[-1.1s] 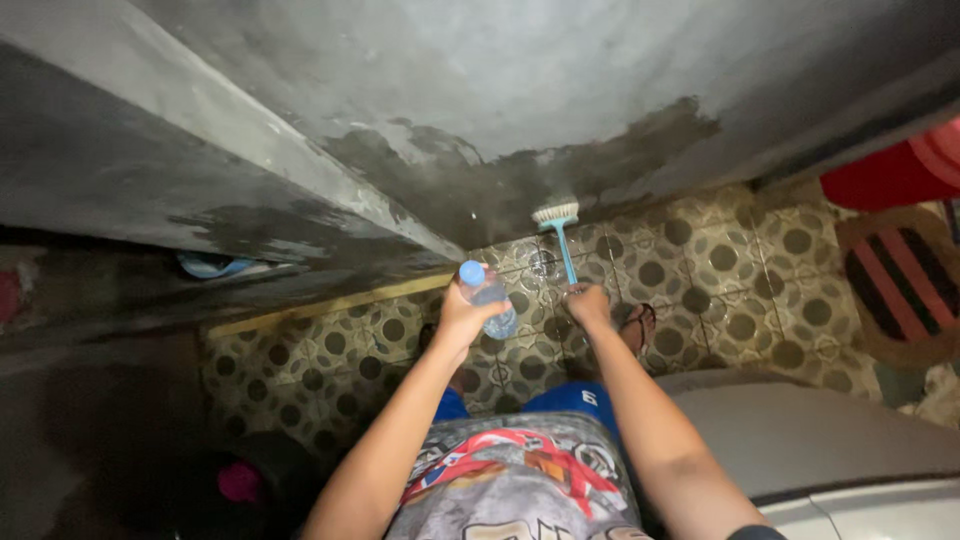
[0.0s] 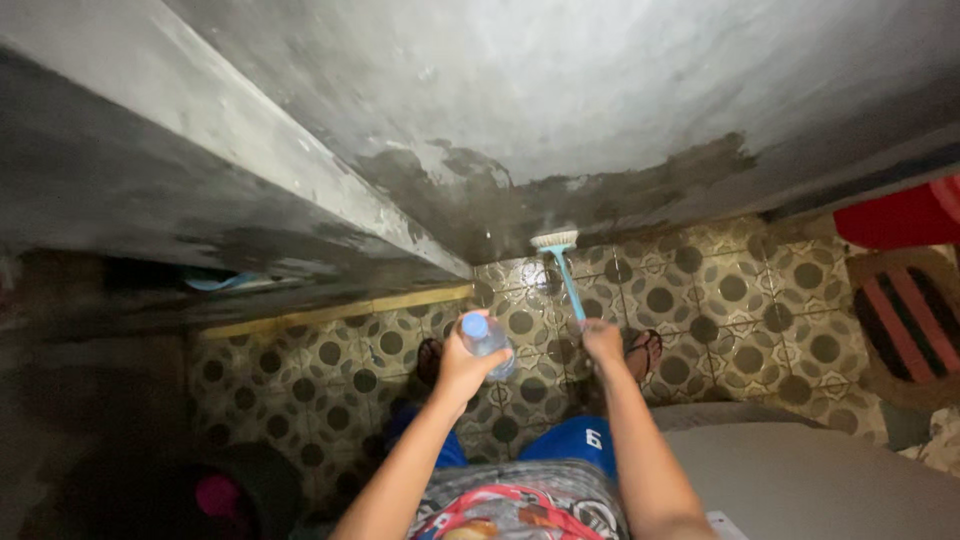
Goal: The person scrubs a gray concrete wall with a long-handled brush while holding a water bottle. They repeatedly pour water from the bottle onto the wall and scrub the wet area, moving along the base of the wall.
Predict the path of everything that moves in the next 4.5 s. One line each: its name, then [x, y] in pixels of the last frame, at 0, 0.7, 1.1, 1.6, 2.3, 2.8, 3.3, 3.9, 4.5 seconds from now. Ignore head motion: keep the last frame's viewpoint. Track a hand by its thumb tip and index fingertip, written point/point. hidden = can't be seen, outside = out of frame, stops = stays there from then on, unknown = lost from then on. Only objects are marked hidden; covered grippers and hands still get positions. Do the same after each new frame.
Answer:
light blue long-handled scrub brush: [567, 276] [580, 284] [573, 303] [590, 312] [593, 314] [602, 304] [594, 311] [573, 301] [590, 296]
clear plastic water bottle with blue cap: [486, 343] [506, 354] [507, 352] [535, 348] [525, 358] [496, 352] [498, 345] [511, 353] [496, 356]
left hand: [508, 356]/[487, 317] [527, 367]/[511, 326] [527, 364]/[515, 330] [546, 338]/[535, 311] [567, 323]/[561, 319] [518, 364]/[505, 330] [522, 364]/[511, 329] [523, 369]/[516, 332] [511, 378]/[499, 336]
right hand: [577, 327]/[573, 323] [587, 331]/[583, 324] [598, 377]/[588, 364] [608, 397]/[597, 376] [603, 389]/[597, 378] [615, 381]/[608, 368] [595, 374]/[593, 363] [577, 351]/[579, 352] [585, 344]/[596, 338]

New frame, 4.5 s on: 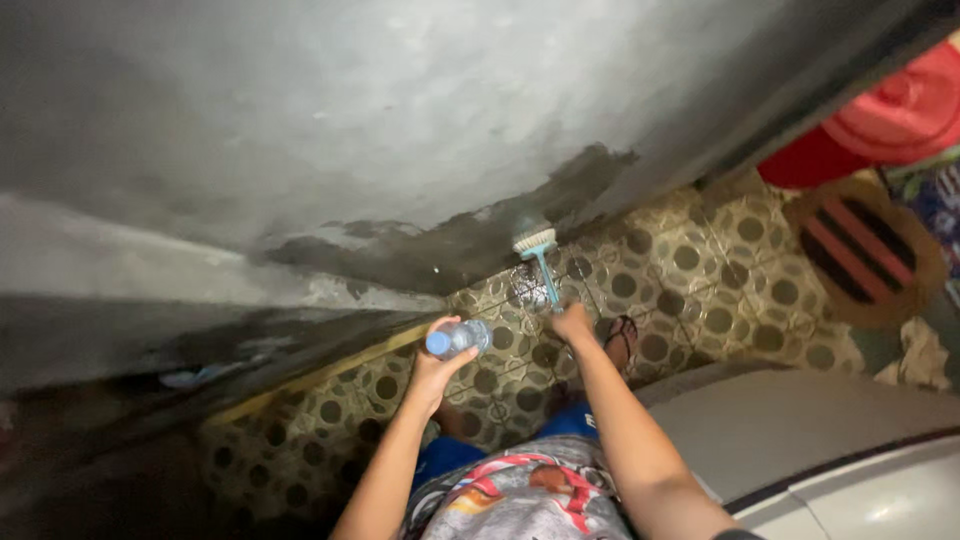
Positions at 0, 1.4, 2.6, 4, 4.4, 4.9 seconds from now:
light blue long-handled scrub brush: [545, 272] [552, 278] [543, 279] [544, 283] [548, 284] [570, 254]
clear plastic water bottle with blue cap: [459, 337] [462, 333] [466, 328] [478, 306] [482, 306] [468, 289]
left hand: [476, 353]/[458, 320] [480, 346]/[461, 317] [489, 336]/[470, 309] [498, 312]/[479, 291] [503, 308]/[482, 287] [490, 298]/[471, 276]
right hand: [551, 315]/[560, 308] [552, 299]/[553, 299] [557, 317]/[561, 316] [548, 312]/[557, 313] [555, 309]/[563, 312] [592, 293]/[598, 299]

